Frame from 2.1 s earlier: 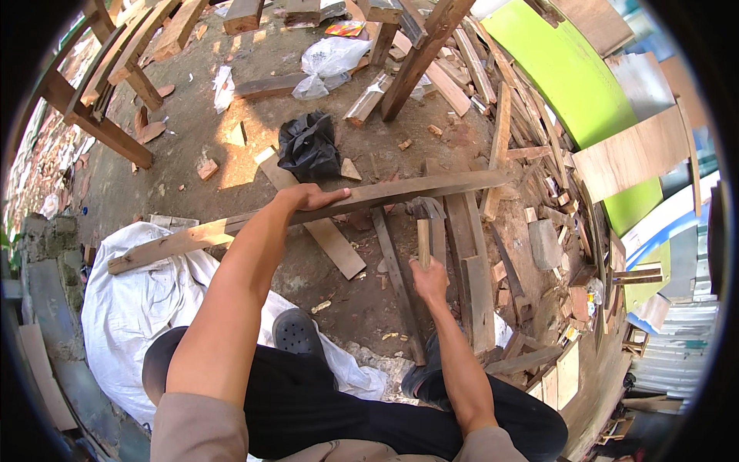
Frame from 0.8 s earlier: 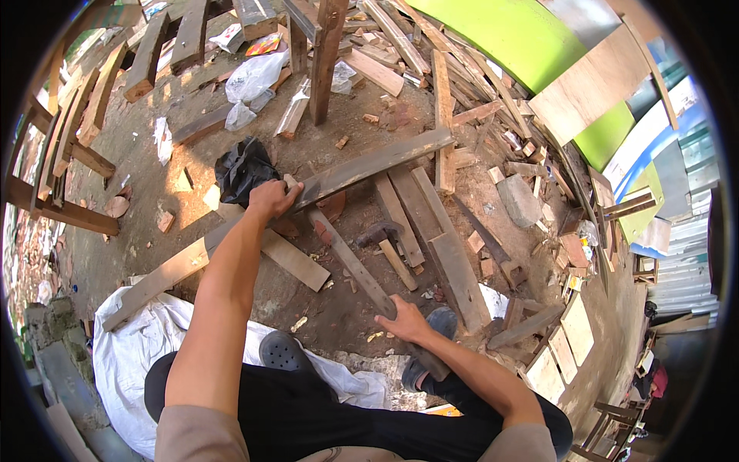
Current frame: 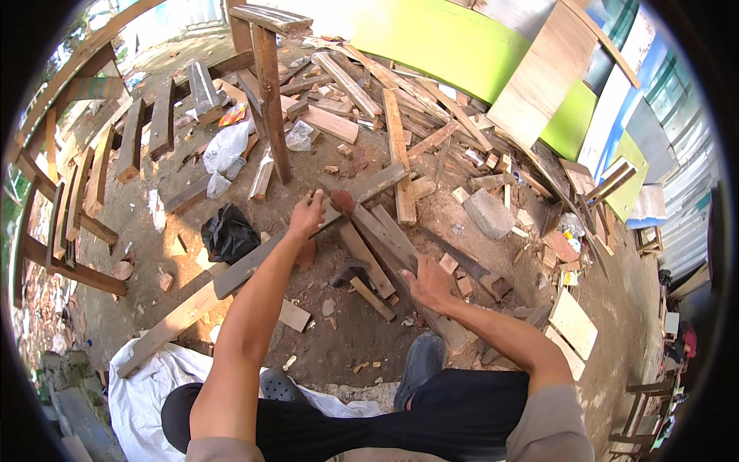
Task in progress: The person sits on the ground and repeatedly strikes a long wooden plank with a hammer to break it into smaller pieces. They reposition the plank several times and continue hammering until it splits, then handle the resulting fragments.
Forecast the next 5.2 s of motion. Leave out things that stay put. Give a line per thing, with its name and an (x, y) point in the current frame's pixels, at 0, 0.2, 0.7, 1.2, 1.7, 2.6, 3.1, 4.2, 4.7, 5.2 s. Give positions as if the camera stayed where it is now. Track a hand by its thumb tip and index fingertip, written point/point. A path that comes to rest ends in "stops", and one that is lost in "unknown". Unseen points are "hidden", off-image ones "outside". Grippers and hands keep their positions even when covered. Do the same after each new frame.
long weathered plank with white-painted edge: (277, 246) (271, 240) (271, 241) (280, 233) (289, 234) (273, 252) (276, 254) (276, 247) (281, 242) (281, 242)
narrow dark wooden slat: (388, 243) (425, 147) (448, 77) hidden hidden hidden hidden hidden hidden hidden
light brown wooden plank: (398, 154) (398, 154) (398, 154) (394, 146) (427, 150) (344, 115) (306, 136) (359, 162) (372, 221) (401, 139)
left hand: (322, 189)/(322, 205) (311, 192)/(300, 207) (317, 249)/(299, 242) (344, 240)/(328, 225) (337, 228)/(309, 209) (337, 232)/(315, 208) (338, 234)/(318, 210) (348, 196)/(328, 193) (384, 227)/(365, 228) (400, 201)/(385, 192)
right hand: (406, 273)/(419, 255) (431, 168)/(444, 154) (401, 215)/(404, 210) (383, 217)/(410, 194) (450, 215)/(465, 195) (387, 169)/(389, 154) (335, 178)/(340, 169) (416, 243)/(417, 213) (431, 298)/(437, 269) (455, 215)/(469, 198)

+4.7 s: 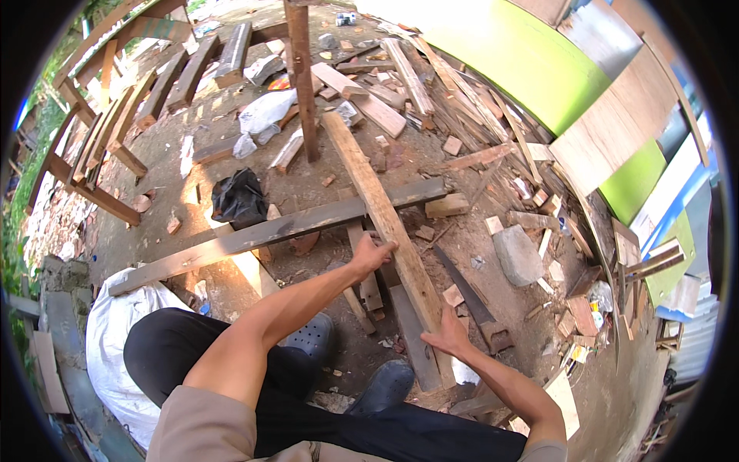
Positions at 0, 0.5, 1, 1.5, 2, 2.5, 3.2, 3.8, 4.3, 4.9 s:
long weathered plank with white-painted edge: (285, 228) (285, 228) (294, 222) (318, 219) (318, 219) (314, 221) (321, 221) (317, 223) (320, 226) (288, 244)
light brown wooden plank: (391, 231) (451, 153) (485, 139) stops
hand saw with wooden handle: (473, 303) (473, 303) (473, 303) (473, 303) (462, 283) (468, 292) (496, 194) (472, 200) (468, 176) hidden
left hand: (399, 243)/(382, 237) (422, 220)/(411, 205) (364, 218)/(364, 199) (478, 261)/(476, 248) (456, 244)/(455, 238) (420, 206)/(409, 193) (413, 211)/(408, 192) (411, 179)/(402, 185) (376, 161)/(360, 174) (330, 235)/(292, 245)
right hand: (423, 333)/(442, 304) (481, 253)/(503, 239) (462, 275)/(468, 270) (518, 269)/(525, 272) (469, 313)/(475, 307) (473, 307)/(480, 299) (511, 221)/(514, 223) (480, 228)/(480, 230) (433, 189)/(446, 195) (419, 201)/(417, 178)

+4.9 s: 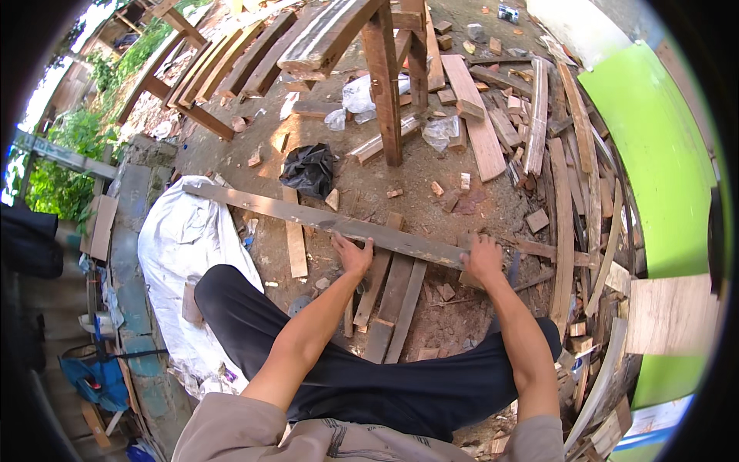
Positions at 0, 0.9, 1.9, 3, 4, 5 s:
long weathered plank with white-painted edge: (338, 224) (323, 217) (330, 222) (333, 215) (322, 218) (325, 225)
claw hammer with wooden handle: (349, 314) (349, 314) (349, 314) (349, 314) (351, 293) (349, 297)
left hand: (371, 240)/(337, 230) (373, 280)/(359, 274) (349, 236)/(340, 231) (320, 217)/(320, 222) (342, 217)/(339, 224) (321, 219)/(318, 221)
right hand: (464, 258)/(478, 235) (448, 270)/(456, 254) (442, 260)/(451, 239) (426, 242)/(434, 232) (359, 306)/(376, 301) (394, 305)/(398, 298)

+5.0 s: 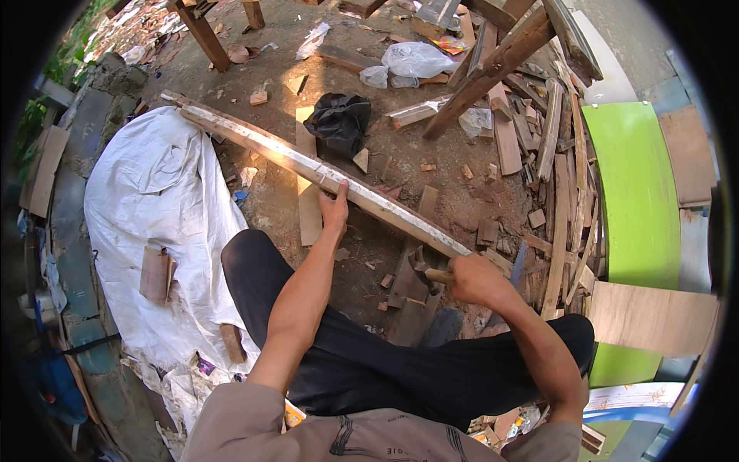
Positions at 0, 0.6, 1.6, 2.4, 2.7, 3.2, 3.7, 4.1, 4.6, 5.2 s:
long weathered plank with white-painted edge: (344, 187) (350, 203) (330, 192) (335, 197) (344, 202) (349, 202) (349, 202) (339, 197) (329, 193) (315, 187)
claw hammer with wooden handle: (436, 276) (445, 234) (365, 177) (404, 225) (434, 256) (447, 266) (436, 273) (428, 269) (411, 254) (415, 240)
left hand: (343, 180)/(330, 181) (377, 214)/(373, 197) (363, 198)/(339, 173) (364, 200)/(342, 177) (361, 198)/(339, 174) (412, 232)/(409, 241) (390, 246)/(387, 253) (357, 217)/(334, 188) (344, 210)/(329, 176) (325, 190)/(316, 173)
right hand: (457, 284)/(456, 277) (441, 236)/(445, 225) (354, 182)/(362, 188) (412, 246)/(420, 248) (448, 254)/(453, 264) (461, 241)/(464, 256) (436, 236)/(442, 250) (422, 239)/(429, 253) (414, 243)/(419, 253) (447, 241)/(440, 232)

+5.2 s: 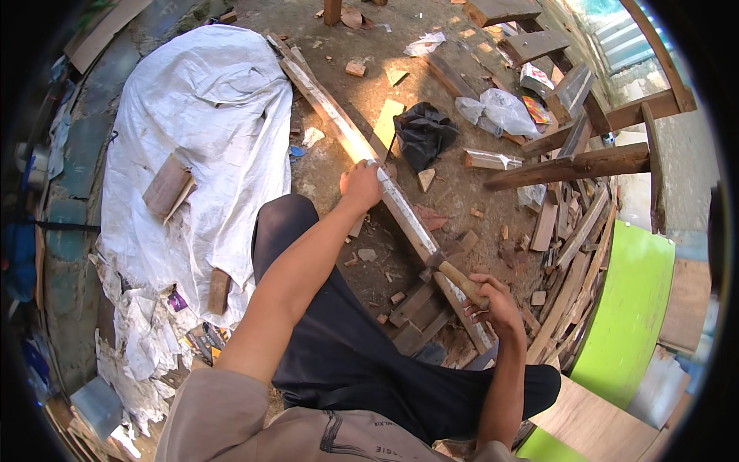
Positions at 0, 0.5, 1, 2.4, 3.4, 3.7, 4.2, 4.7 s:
long weathered plank with white-painted edge: (380, 182) (385, 186) (371, 173) (386, 161) (399, 202) (404, 211) (421, 220) (406, 216)
claw hammer with wooden handle: (456, 277) (449, 292) (434, 191) (419, 199) (421, 242) (427, 234) (505, 264) (452, 188)
left hand: (382, 188)/(380, 168) (383, 194)/(381, 166) (346, 182)/(363, 155) (354, 179)/(371, 154) (370, 181)/(365, 170) (383, 177)/(365, 152) (424, 247)/(419, 199) (408, 247)/(401, 200)
right hand: (478, 288)/(471, 277) (446, 291)/(441, 292) (423, 207)/(430, 198) (415, 215)/(425, 213) (410, 258)/(417, 265) (423, 256)/(426, 251) (502, 275)/(503, 272) (448, 206)/(447, 206)

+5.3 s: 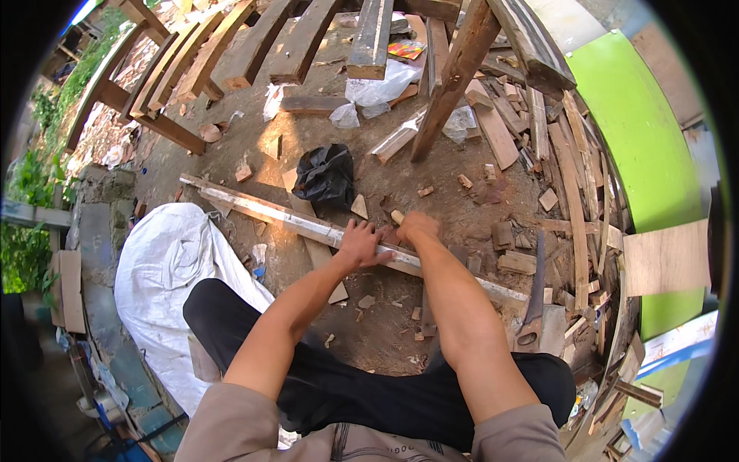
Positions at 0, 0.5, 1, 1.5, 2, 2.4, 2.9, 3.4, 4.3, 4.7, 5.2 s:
long weathered plank with white-painted edge: (352, 243) (361, 245) (370, 246) (368, 245) (396, 252) (384, 238) (337, 226) (344, 239) (349, 248) (357, 249) (355, 257)
claw hammer with wooden handle: (398, 221) (426, 265) (474, 294) (497, 304) (466, 286) (465, 272) (501, 272) (505, 284) (516, 282) (519, 282) (519, 297)
left hand: (391, 257)/(375, 237) (381, 258)/(358, 240) (378, 250)/(356, 237) (373, 241)/(359, 231) (402, 271)/(411, 242) (382, 256)/(392, 234) (324, 235)/(329, 214) (398, 275)/(394, 244) (395, 279)/(399, 243) (399, 281)/(401, 243) (402, 285)/(393, 264)
right hand: (402, 233)/(410, 227) (419, 277)/(432, 279) (461, 296)/(465, 307) (485, 299)/(479, 310) (454, 298)/(461, 298) (453, 286)/(454, 290) (482, 278)/(481, 289) (488, 292)/(485, 309) (499, 290)/(499, 303) (503, 289)/(502, 305) (502, 304)/(501, 316)

